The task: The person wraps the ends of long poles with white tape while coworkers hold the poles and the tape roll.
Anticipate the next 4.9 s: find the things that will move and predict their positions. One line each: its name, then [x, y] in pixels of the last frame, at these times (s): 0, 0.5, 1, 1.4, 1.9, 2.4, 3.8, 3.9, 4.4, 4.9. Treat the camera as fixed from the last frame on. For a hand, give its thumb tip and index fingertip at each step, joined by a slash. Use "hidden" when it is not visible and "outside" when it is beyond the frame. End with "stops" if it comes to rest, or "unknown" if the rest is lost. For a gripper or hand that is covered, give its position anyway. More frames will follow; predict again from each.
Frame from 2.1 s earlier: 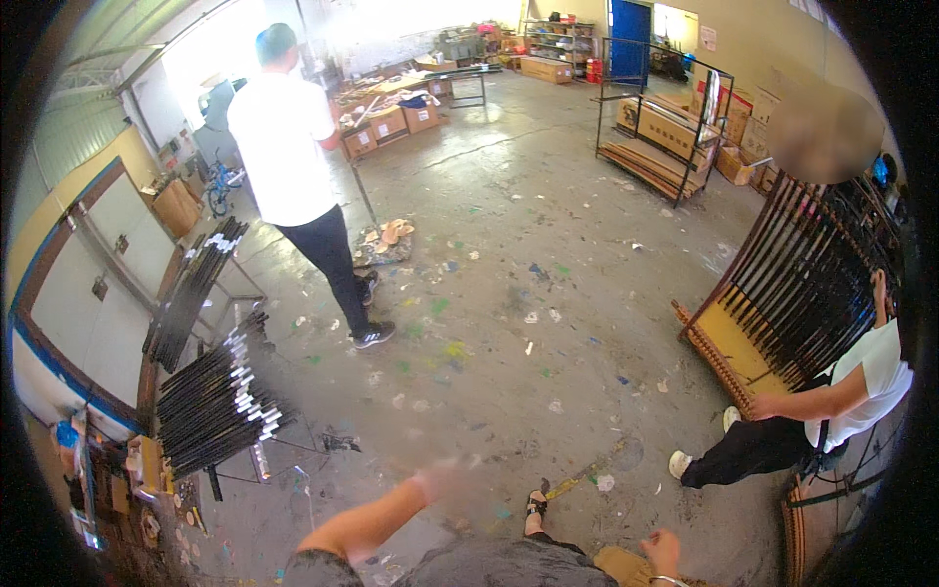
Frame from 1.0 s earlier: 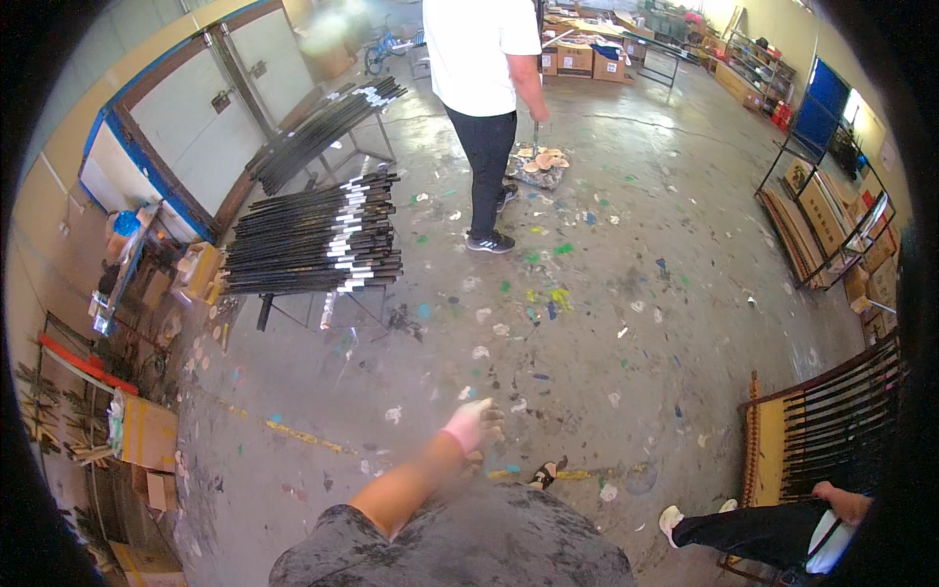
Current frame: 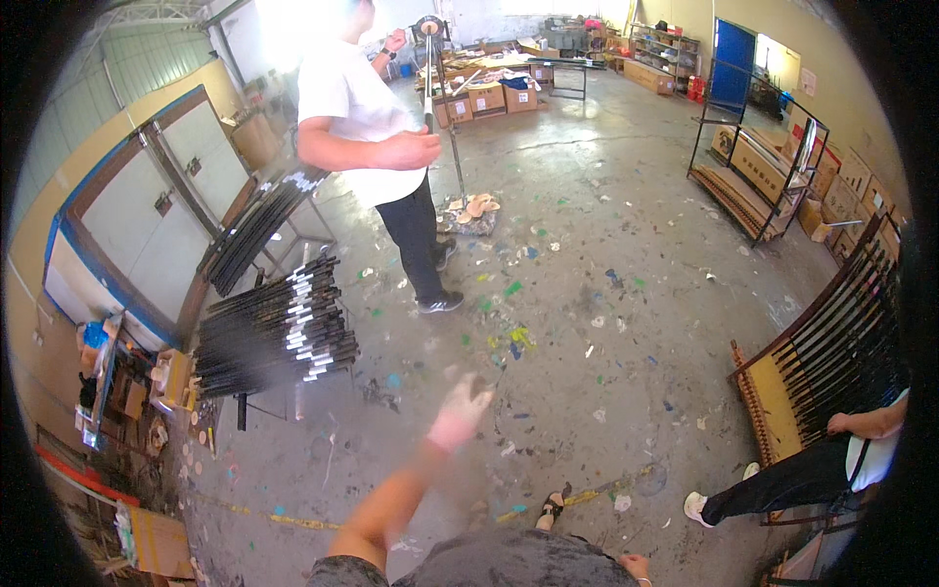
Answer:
long black pole: [428, 88] [517, 156] [620, 174] [701, 213] [736, 279] [726, 286] [689, 320] [666, 308] [670, 299] [657, 291]
white tape strip: [428, 107] [467, 179] [503, 216] [624, 267] [654, 326] [647, 326] [707, 446] [712, 421] [724, 431] [733, 435]
left hand: [485, 393]/[477, 376] [434, 240]/[415, 212] [483, 244]/[464, 236] [606, 309]/[608, 307] [633, 373]/[639, 365] [642, 394]/[651, 378] [618, 439]/[611, 433] [616, 422]/[610, 421] [624, 404]/[630, 392] [626, 388]/[624, 378]
right hand: [623, 557]/[623, 561] [627, 551]/[624, 555] [628, 565]/[627, 567] [657, 438]/[662, 429] [657, 374]/[660, 372] [665, 391]/[667, 384] [830, 460]/[829, 464] [827, 468]/[826, 473] [837, 507]/[833, 510] unknown

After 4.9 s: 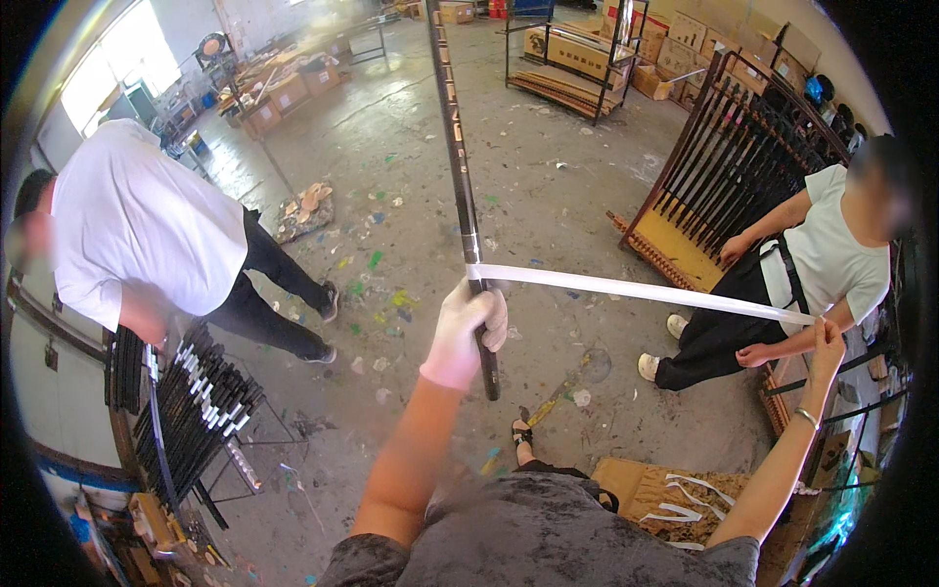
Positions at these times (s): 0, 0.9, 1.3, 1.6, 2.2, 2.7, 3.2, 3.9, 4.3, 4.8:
long black pole: [462, 188] [501, 176] [511, 180] [440, 184] [633, 294] [709, 281] [745, 219] hidden hidden hidden
white tape strip: [646, 292] [654, 305] [661, 322] [688, 422] [726, 491] [727, 489] hidden hidden hidden hidden
left hand: [498, 301]/[492, 292] [503, 268]/[504, 267] [509, 272]/[506, 272] [454, 281]/[443, 279] [634, 282]/[639, 290] [690, 273]/[695, 277] [546, 374]/[542, 386] [376, 459]/[390, 454] [400, 444]/[406, 440] [408, 442]/[412, 439]
right hand: [821, 320]/[820, 322] [824, 367]/[822, 371] [817, 397]/[815, 403] [771, 430]/[772, 435] [737, 512]/[741, 514] [752, 521]/[759, 522] [737, 466]/[753, 454] [591, 452]/[596, 460] [589, 410]/[588, 414] [595, 456]/[596, 463]

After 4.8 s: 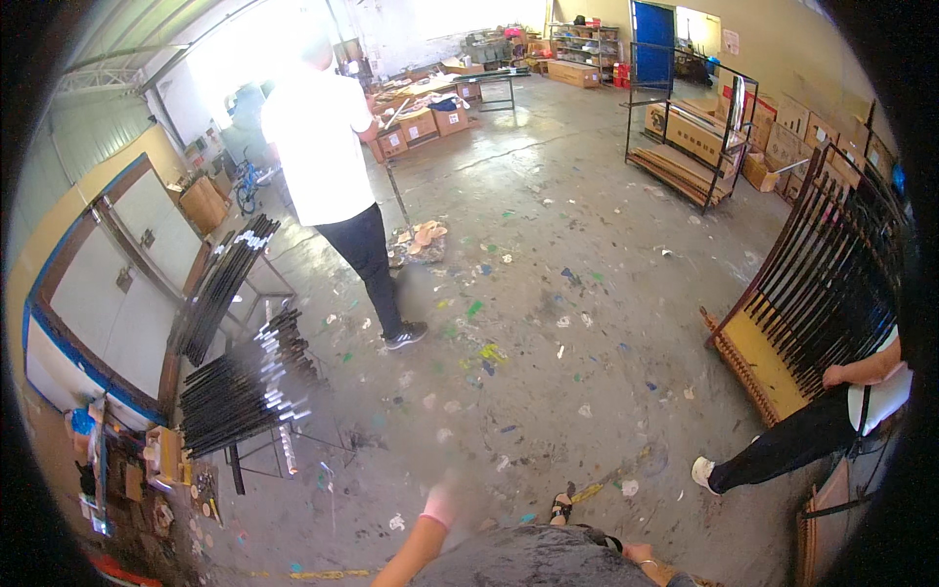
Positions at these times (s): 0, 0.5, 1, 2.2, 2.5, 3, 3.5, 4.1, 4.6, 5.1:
long black pole: hidden hidden hidden hidden [388, 151] [388, 151] [388, 151] [388, 151] [515, 186] [604, 240]
white tape strip: hidden hidden hidden hidden hidden [400, 197] [400, 197] [400, 197] [417, 241] [550, 305]
left hand: [457, 482]/[462, 480] [467, 480]/[471, 478] [472, 476]/[479, 476] [475, 476]/[484, 479] [474, 478]/[482, 480] [478, 477]/[486, 483] [489, 471]/[485, 460] [423, 318]/[401, 289] [401, 270]/[389, 260] [538, 346]/[551, 353]
right hand: [623, 544]/[621, 550] [629, 516]/[627, 522] [626, 530]/[624, 533] [628, 537]/[625, 540] [628, 537]/[624, 541] [629, 535]/[626, 537] [637, 529]/[635, 533] [640, 528]/[638, 532] [645, 536]/[642, 540] [584, 360]/[583, 345]

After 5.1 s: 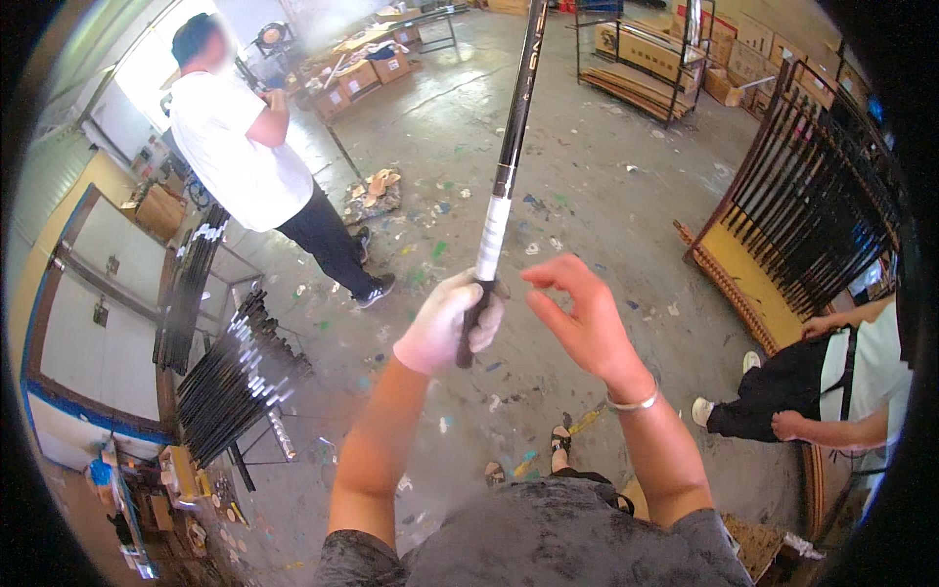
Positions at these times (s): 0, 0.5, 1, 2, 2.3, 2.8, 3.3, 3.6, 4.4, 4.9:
long black pole: [511, 147] [553, 184] [559, 197] [533, 209] [511, 210] [505, 201] [669, 324] [707, 341] [813, 271] hidden
white tape strip: [493, 238] [525, 269] [543, 281] [669, 313] [671, 313] [776, 406] [706, 528] [739, 549] hidden hidden
left hand: [481, 288]/[499, 294] [518, 321]/[527, 316] [549, 342]/[556, 316] [526, 343]/[536, 333] [518, 327]/[521, 325] [528, 308]/[532, 319] [683, 317]/[688, 322] [728, 333]/[733, 335] [629, 397]/[623, 406] [385, 491]/[394, 485]
right hand: [538, 297]/[534, 280] [540, 306]/[539, 300] [585, 340]/[583, 324] [801, 347]/[804, 351] [814, 356]/[817, 360] [766, 442]/[773, 441] [740, 560]/[742, 564] [744, 583]/[747, 586] [745, 520]/[764, 511] [639, 488]/[645, 491]

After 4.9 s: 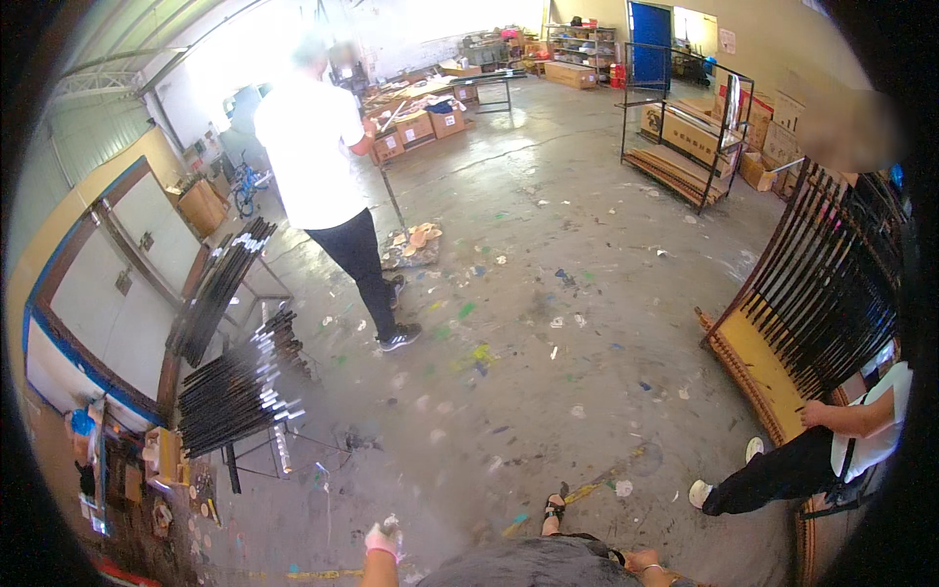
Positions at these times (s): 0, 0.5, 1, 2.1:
left hand: [375, 524]/[385, 520] [425, 543]/[420, 539] [422, 517]/[427, 521] [451, 413]/[442, 401]
right hand: [626, 559]/[632, 563] [626, 502]/[629, 506] [631, 556]/[632, 561] [628, 530]/[628, 534]

